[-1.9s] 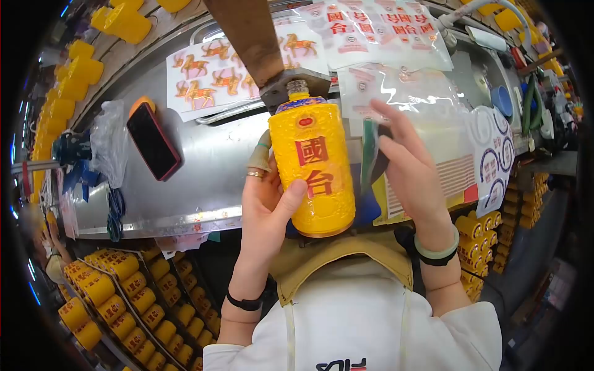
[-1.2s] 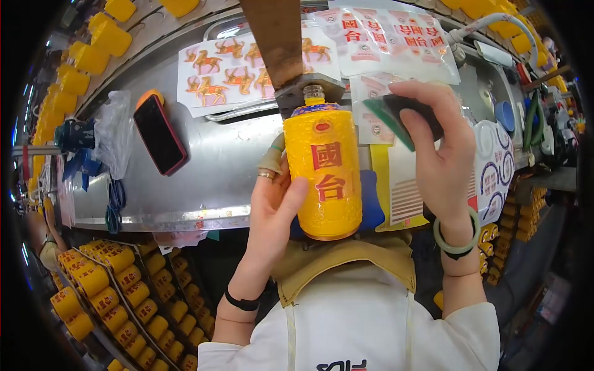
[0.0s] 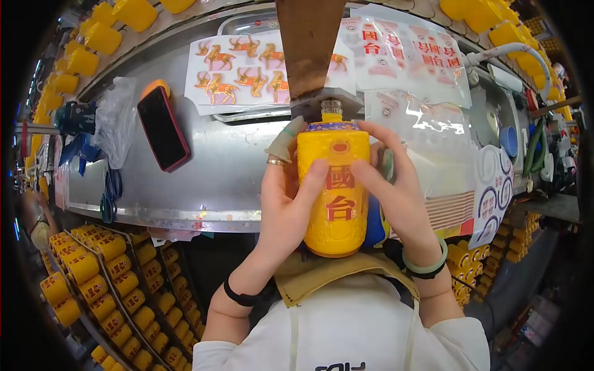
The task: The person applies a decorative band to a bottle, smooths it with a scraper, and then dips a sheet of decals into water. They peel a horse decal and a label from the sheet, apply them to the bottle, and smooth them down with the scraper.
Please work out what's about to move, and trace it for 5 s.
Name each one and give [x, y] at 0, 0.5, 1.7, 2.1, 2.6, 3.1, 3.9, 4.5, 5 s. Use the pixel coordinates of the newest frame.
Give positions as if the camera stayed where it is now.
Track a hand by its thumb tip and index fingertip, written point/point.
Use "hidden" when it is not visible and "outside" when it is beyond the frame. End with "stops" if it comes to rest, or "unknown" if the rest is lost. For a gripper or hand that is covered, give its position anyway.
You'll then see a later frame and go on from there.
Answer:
yellow bottle with red characters: [333, 185] [336, 186] [348, 190] [347, 190] [345, 190] [348, 195] [333, 200] [333, 190] [334, 187]
green and black scraper: [386, 165] [381, 156] [383, 179] [383, 182] [388, 186] [376, 169] [347, 115] [419, 171] [415, 168]
left hand: [322, 165]/[300, 121] [335, 190]/[327, 135] [357, 266]/[329, 196] [358, 258]/[332, 196] [358, 250]/[352, 203] [357, 267]/[338, 207] [235, 264]/[249, 152] [363, 266]/[350, 191] [358, 249]/[328, 179]
right hand: [352, 168]/[359, 130] [388, 143]/[387, 103] [359, 191]/[367, 159] [357, 198]/[362, 165] [364, 208]/[369, 170] [394, 199]/[391, 185] [358, 145]/[355, 131] [427, 171]/[448, 144] [422, 168]/[440, 142]

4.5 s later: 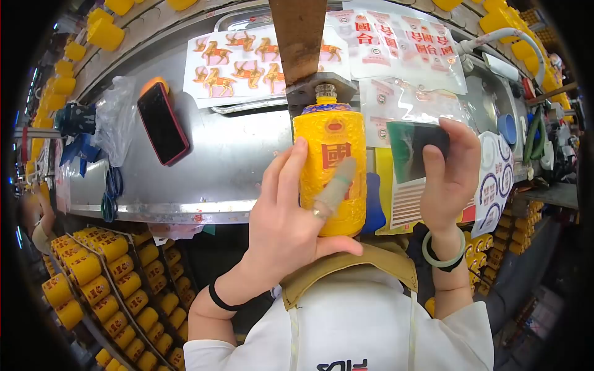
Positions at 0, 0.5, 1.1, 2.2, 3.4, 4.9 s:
green and black scraper: [415, 148] [411, 146] [352, 121] [376, 156] [439, 119] [485, 87]
left hand: [365, 248]/[347, 170] [359, 230]/[324, 159] [328, 187]/[297, 132] [326, 183]/[309, 144] [348, 180]/[311, 135] [314, 167]/[299, 132]
right hand: [423, 148]/[442, 120] [418, 145]/[434, 118] [384, 135]/[376, 114] [383, 149]/[389, 127] [447, 124]/[433, 100] [475, 83]/[477, 80]

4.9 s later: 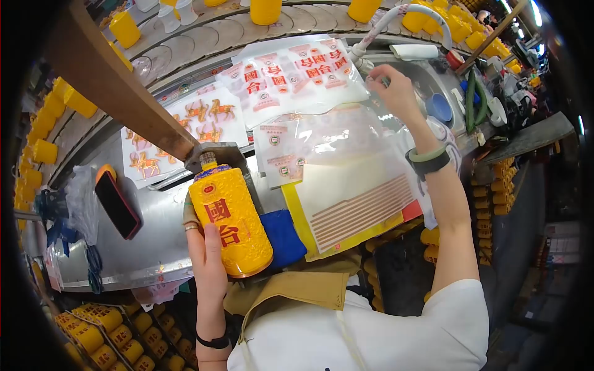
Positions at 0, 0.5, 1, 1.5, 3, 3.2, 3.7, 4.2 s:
green and black scraper: [383, 82] [334, 94] [350, 90] [368, 87] [306, 129] [305, 128] [261, 254] [263, 277]
small red-print label decal: hidden hidden hidden hidden [292, 142] [287, 140] [221, 257] hidden
left hand: [208, 222]/[198, 196] [201, 224]/[198, 200] [195, 222]/[202, 199] [196, 227]/[202, 202] [185, 235]/[192, 205] [181, 244]/[184, 211] [231, 262]/[203, 238] [251, 285]/[189, 245]
right hand: [371, 83]/[374, 79] [339, 90]/[333, 83] [386, 85]/[381, 79] [354, 88]/[354, 82] [298, 138]/[299, 129] [294, 138]/[295, 131] [239, 259]/[221, 251] [259, 268]/[218, 270]

